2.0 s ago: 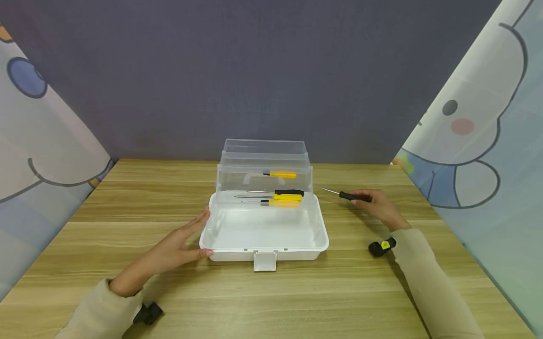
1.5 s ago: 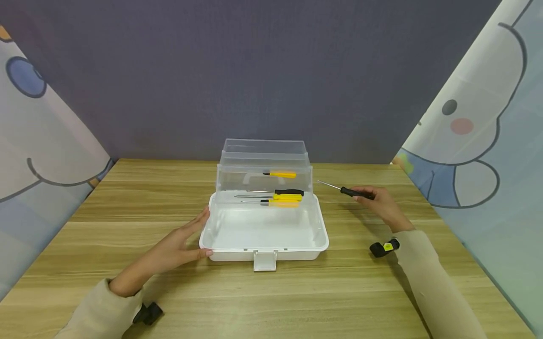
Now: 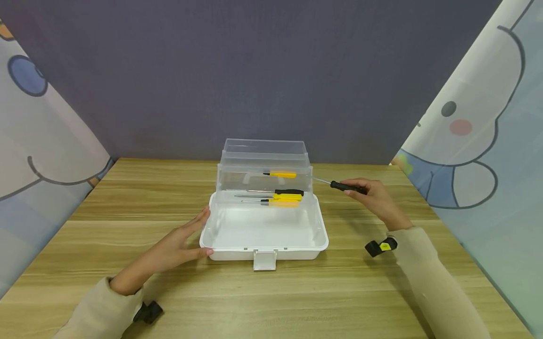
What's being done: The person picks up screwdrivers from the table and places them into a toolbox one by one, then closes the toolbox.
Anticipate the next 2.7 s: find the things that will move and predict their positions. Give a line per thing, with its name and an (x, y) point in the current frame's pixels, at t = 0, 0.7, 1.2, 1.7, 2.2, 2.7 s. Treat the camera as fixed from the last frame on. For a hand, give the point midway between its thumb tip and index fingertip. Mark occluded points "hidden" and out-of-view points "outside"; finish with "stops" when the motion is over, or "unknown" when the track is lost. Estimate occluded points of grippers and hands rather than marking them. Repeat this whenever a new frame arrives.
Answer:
black-handled screwdriver: (339, 186) (322, 186) (310, 186) (301, 183) (292, 176) (280, 181)
right hand: (345, 189) (328, 190) (316, 189) (306, 185) (299, 177) (286, 181)

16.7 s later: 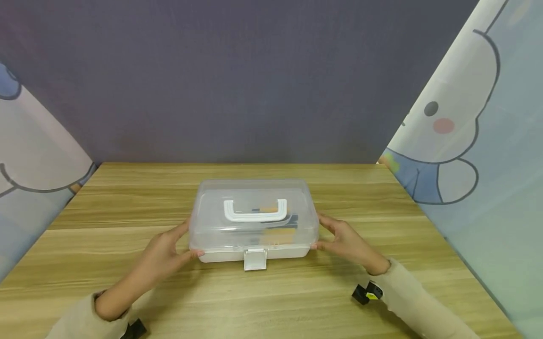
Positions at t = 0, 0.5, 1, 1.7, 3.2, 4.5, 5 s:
right hand: (310, 233) (311, 229) (311, 229) (312, 228) (275, 274) (271, 268) (270, 276)

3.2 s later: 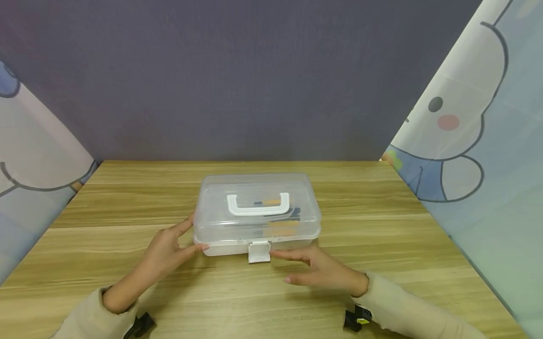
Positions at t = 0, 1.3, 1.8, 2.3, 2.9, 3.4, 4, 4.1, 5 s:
right hand: (276, 270) (273, 265) (272, 273) (275, 270) (270, 254) (269, 250) (269, 247) (269, 247) (268, 251)

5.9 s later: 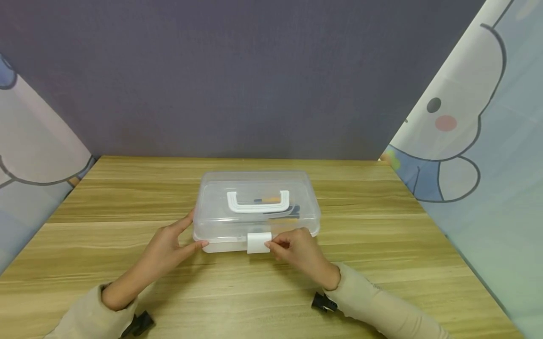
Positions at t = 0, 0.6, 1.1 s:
right hand: (267, 254) (269, 250) (263, 236)

